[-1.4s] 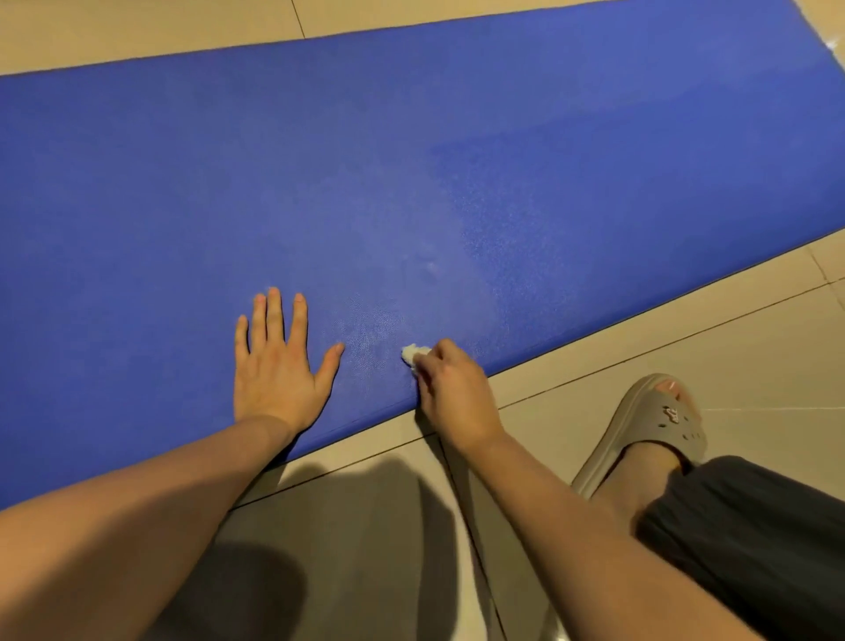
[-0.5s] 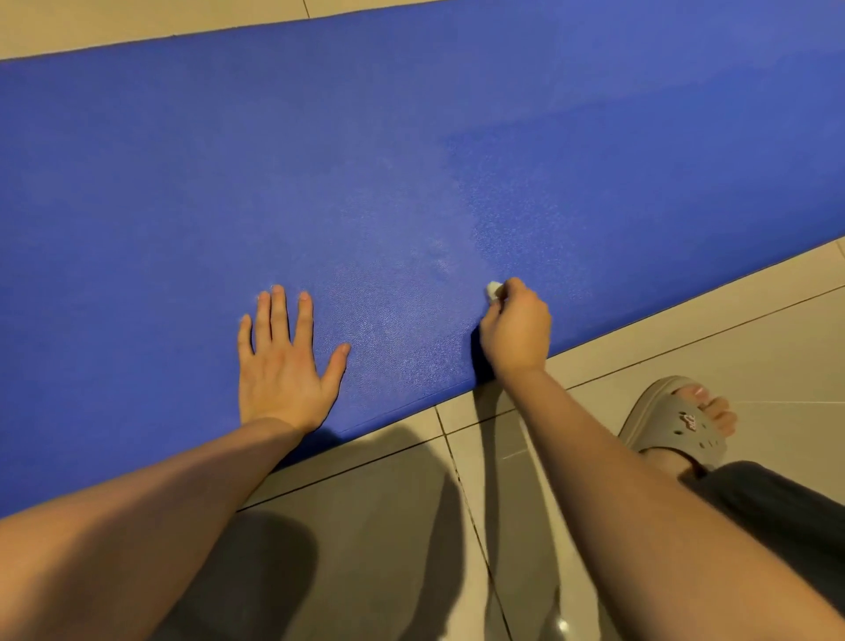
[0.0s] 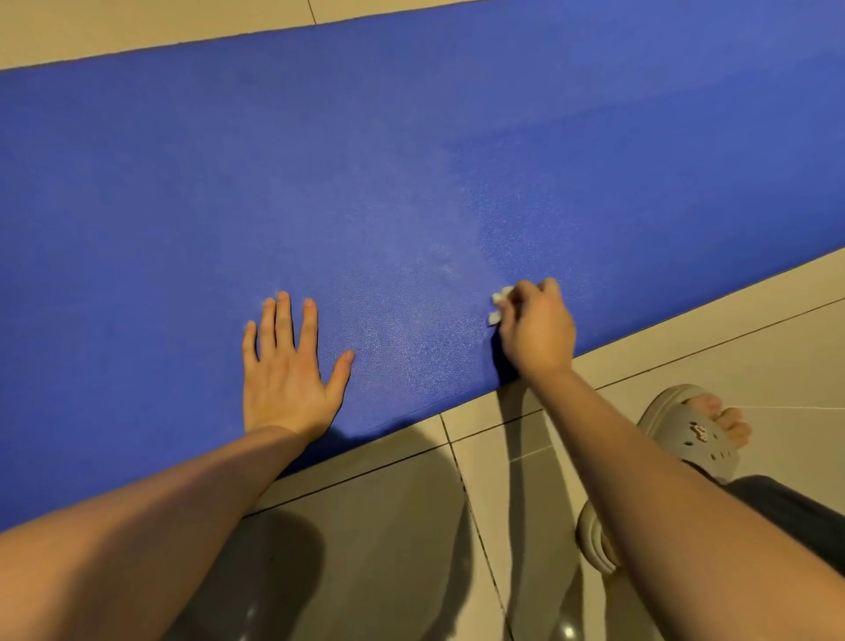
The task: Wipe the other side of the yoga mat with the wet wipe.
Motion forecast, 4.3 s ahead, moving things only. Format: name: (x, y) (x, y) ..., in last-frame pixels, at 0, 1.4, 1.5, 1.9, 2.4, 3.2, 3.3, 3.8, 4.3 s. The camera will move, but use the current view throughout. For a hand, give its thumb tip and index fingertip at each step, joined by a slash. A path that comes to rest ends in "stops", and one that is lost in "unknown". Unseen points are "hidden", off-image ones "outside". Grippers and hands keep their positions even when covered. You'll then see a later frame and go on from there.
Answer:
crumpled white wet wipe: (499, 305) (495, 266) (487, 268) (425, 283) (379, 298) (402, 273) (457, 249) (374, 263) (440, 227)
left hand: (345, 348)/(303, 303) (346, 348)/(303, 303) (346, 348)/(303, 303) (345, 349)/(303, 303) (344, 349)/(302, 303) (342, 347)/(303, 308) (325, 319)/(292, 293) (311, 260)/(265, 221) (310, 259)/(265, 223)
right hand: (504, 293)/(512, 304) (499, 264)/(507, 274) (494, 266)/(497, 276) (433, 281)/(448, 290) (382, 302)/(391, 311) (413, 290)/(408, 285) (467, 264)/(460, 261) (384, 295)/(381, 287) (442, 227)/(449, 238)

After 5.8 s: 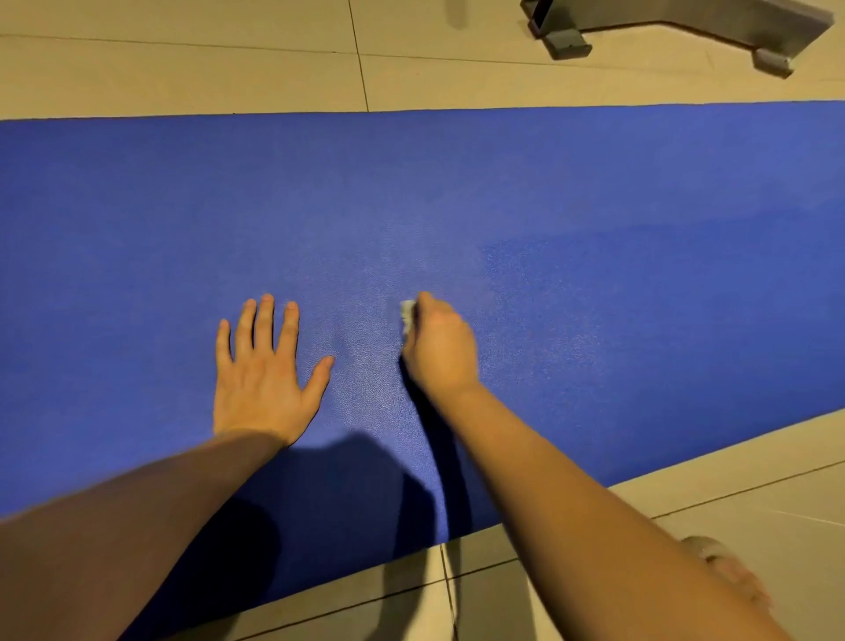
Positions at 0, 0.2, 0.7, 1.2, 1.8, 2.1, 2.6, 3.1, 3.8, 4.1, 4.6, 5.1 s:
crumpled white wet wipe: (408, 313) (399, 301) (432, 289) (512, 268) (500, 261) (411, 265) (499, 247) (476, 251) (424, 260) (417, 253) (405, 268) (284, 290)
left hand: (326, 354)/(284, 308) (325, 354)/(285, 308) (325, 353)/(286, 307) (324, 353)/(285, 307) (326, 354)/(286, 306) (325, 354)/(286, 308) (325, 354)/(286, 309) (325, 354)/(285, 308) (326, 354)/(286, 308) (326, 353)/(286, 308) (326, 354)/(288, 306) (310, 364)/(279, 309)
right hand: (413, 317)/(417, 321) (408, 310)/(413, 309) (434, 293)/(440, 297) (517, 288)/(520, 278) (512, 284)/(509, 273) (419, 292)/(410, 275) (504, 264)/(502, 265) (482, 268)/(484, 265) (439, 281)/(439, 275) (421, 265)/(420, 261) (407, 271)/(416, 285) (302, 302)/(303, 310)

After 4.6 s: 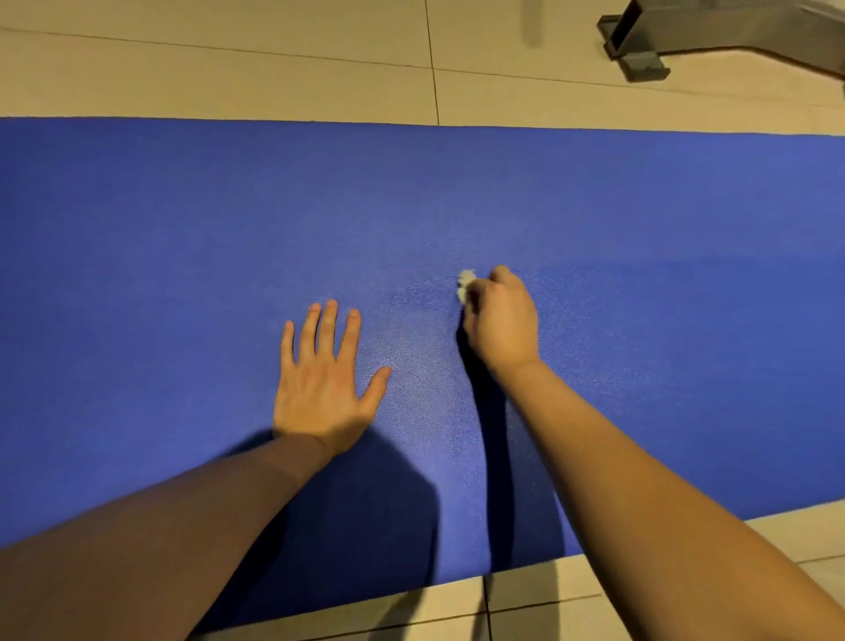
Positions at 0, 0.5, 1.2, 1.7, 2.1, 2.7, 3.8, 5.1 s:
crumpled white wet wipe: (466, 284) (348, 297) (342, 331) (475, 329) (409, 338) (411, 321) (316, 301) (346, 358)
left hand: (385, 364)/(350, 313) (369, 373)/(342, 315) (284, 470)/(267, 324) (284, 469)/(268, 324) (283, 468)/(266, 326) (290, 468)/(272, 323) (208, 422)/(231, 285) (208, 424)/(230, 284)
right hand: (469, 288)/(476, 302) (363, 310)/(365, 319) (357, 345)/(354, 347) (487, 334)/(488, 339) (418, 342)/(420, 339) (417, 320)/(421, 333) (325, 304)/(327, 317) (351, 361)/(354, 368)

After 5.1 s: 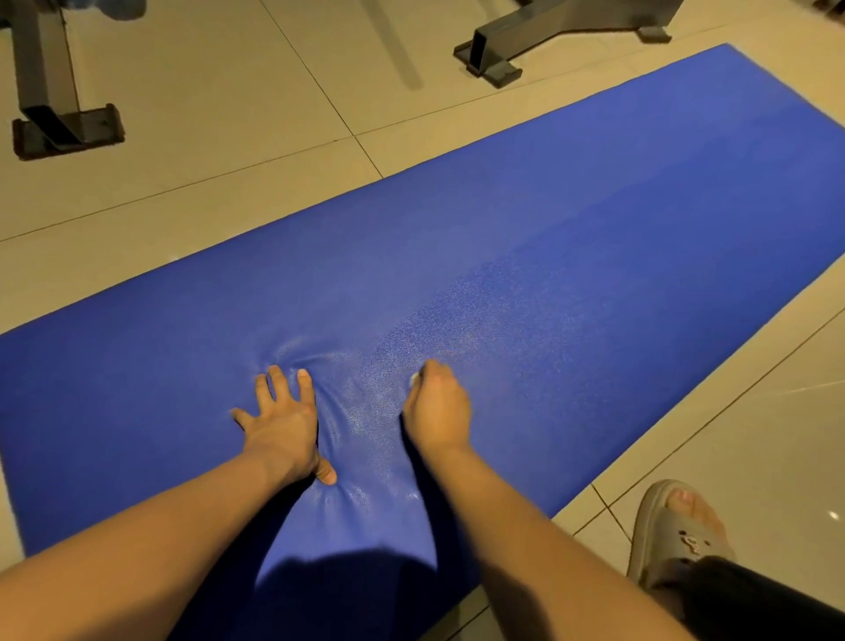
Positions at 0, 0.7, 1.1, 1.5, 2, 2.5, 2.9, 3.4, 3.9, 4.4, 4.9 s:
crumpled white wet wipe: (416, 379) (421, 388) (500, 363) (394, 427) (476, 381) (520, 384) (411, 456) (444, 445) (539, 404) (483, 438) (415, 509)
right hand: (422, 380)/(424, 384) (425, 389)/(432, 399) (506, 363)/(512, 368) (402, 444)/(406, 443) (483, 383)/(486, 389) (530, 386)/(531, 394) (416, 466)/(424, 471) (450, 464)/(452, 465) (550, 408)/(548, 417) (490, 453)/(490, 449) (421, 528)/(426, 526)

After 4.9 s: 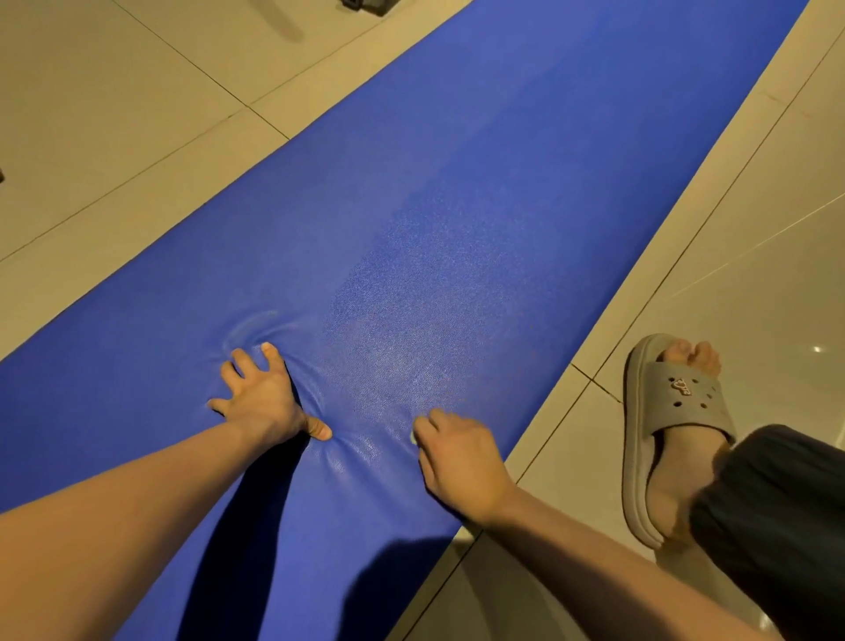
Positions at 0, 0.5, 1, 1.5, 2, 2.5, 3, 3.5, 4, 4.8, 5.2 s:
crumpled white wet wipe: (415, 436) (492, 355) (492, 398) (450, 464) (486, 407) (565, 346) (555, 365) (515, 428) (503, 449) (529, 406) (503, 432)
left hand: (342, 439)/(268, 343) (327, 430)/(287, 389) (407, 554)/(339, 448) stops
right hand: (425, 451)/(429, 448) (500, 356)/(504, 355) (497, 397)/(500, 390) (455, 471)/(459, 472) (496, 407)/(499, 412) (565, 341)/(567, 342) (555, 360)/(556, 369) (516, 422)/(518, 428) (502, 441)/(507, 451) (529, 401)/(530, 403) (506, 438)/(504, 436)

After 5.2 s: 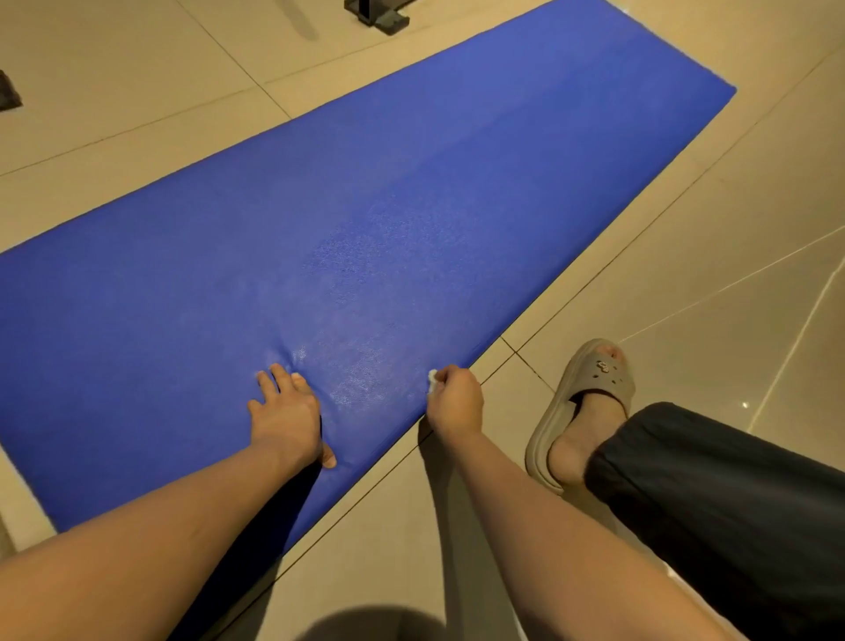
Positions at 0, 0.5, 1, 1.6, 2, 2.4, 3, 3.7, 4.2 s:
crumpled white wet wipe: (434, 378) (427, 381) (356, 458) (384, 433) (395, 392) (313, 441) (343, 403) (342, 399) (358, 377)
left hand: (340, 465)/(290, 370) (300, 495)/(254, 406) (286, 511)/(251, 413) stops
right hand: (436, 382)/(435, 383) (431, 380)/(434, 385) (358, 461)/(363, 453) (388, 437)/(390, 443) (397, 393)/(405, 386) (324, 457)/(326, 450) (341, 418)/(347, 414) (349, 386)/(353, 386) (370, 374)/(374, 378)

